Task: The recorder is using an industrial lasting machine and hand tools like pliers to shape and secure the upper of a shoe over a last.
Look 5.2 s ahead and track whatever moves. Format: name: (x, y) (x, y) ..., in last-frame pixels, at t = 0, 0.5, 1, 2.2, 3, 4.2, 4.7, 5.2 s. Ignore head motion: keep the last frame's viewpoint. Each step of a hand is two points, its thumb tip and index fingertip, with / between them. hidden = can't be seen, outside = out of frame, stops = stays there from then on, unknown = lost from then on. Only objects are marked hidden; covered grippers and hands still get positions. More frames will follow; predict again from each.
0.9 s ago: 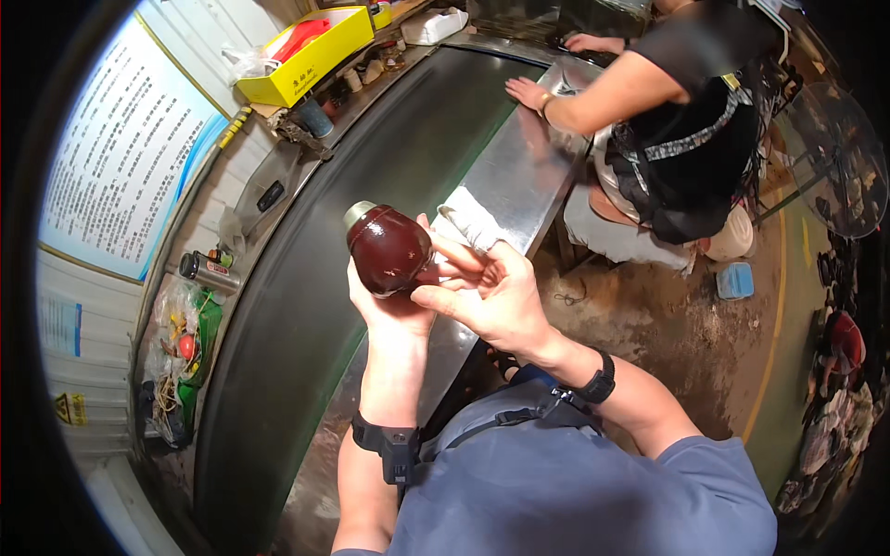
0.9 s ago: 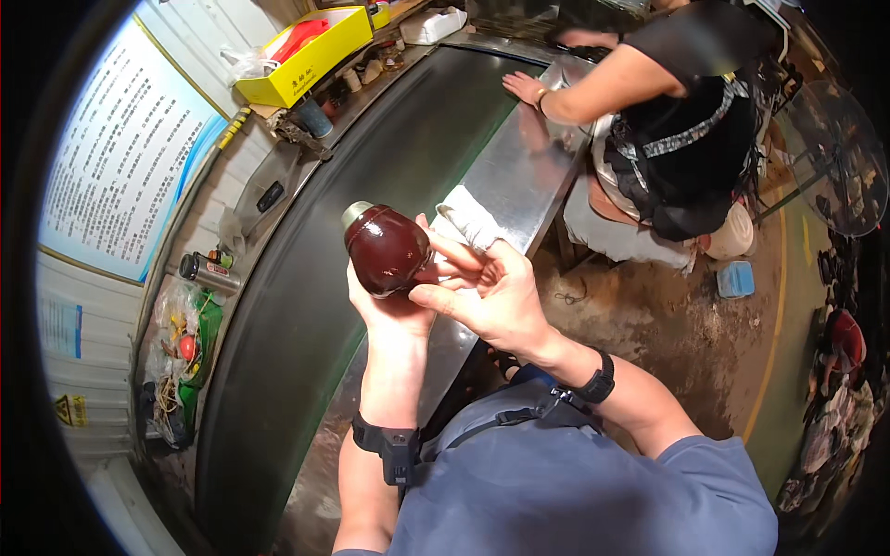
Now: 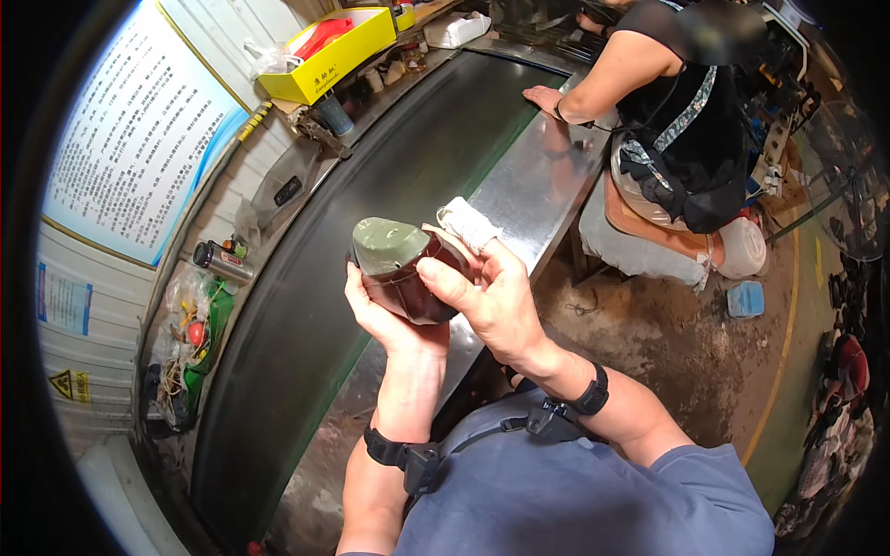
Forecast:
glossy burgundy shoe on a green last: (403, 271) (382, 260) (361, 263) (336, 284) (342, 280) hidden hidden hidden
metal lasting pliers: hidden hidden hidden hidden hidden hidden (336, 472) (290, 532)
left hand: (349, 268)/(387, 231) (363, 265)/(392, 240) (332, 278)/(351, 245) (309, 318)/(319, 277) (317, 310)/(328, 271) (383, 381)/(348, 388) (362, 474)/(344, 466) (310, 535)/(298, 529)
right hand: (425, 276)/(433, 223) (410, 296)/(417, 224) (400, 269)/(398, 234) (376, 271)/(366, 253) (382, 268)/(372, 248) (532, 251)/(524, 252) (447, 354)/(447, 345) (384, 469)/(377, 448)

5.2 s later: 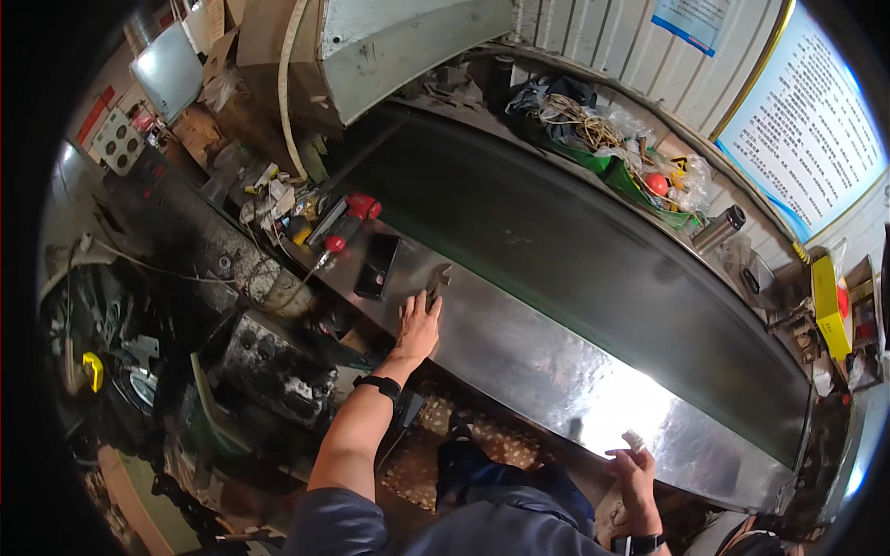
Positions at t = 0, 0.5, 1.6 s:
metal lasting pliers: (434, 289) (400, 291) (400, 291)
left hand: (434, 317)/(436, 298) (498, 385)/(502, 368) (552, 386)/(554, 392)
right hand: (620, 454)/(625, 437) (527, 334)/(520, 331) (493, 297)/(491, 282)

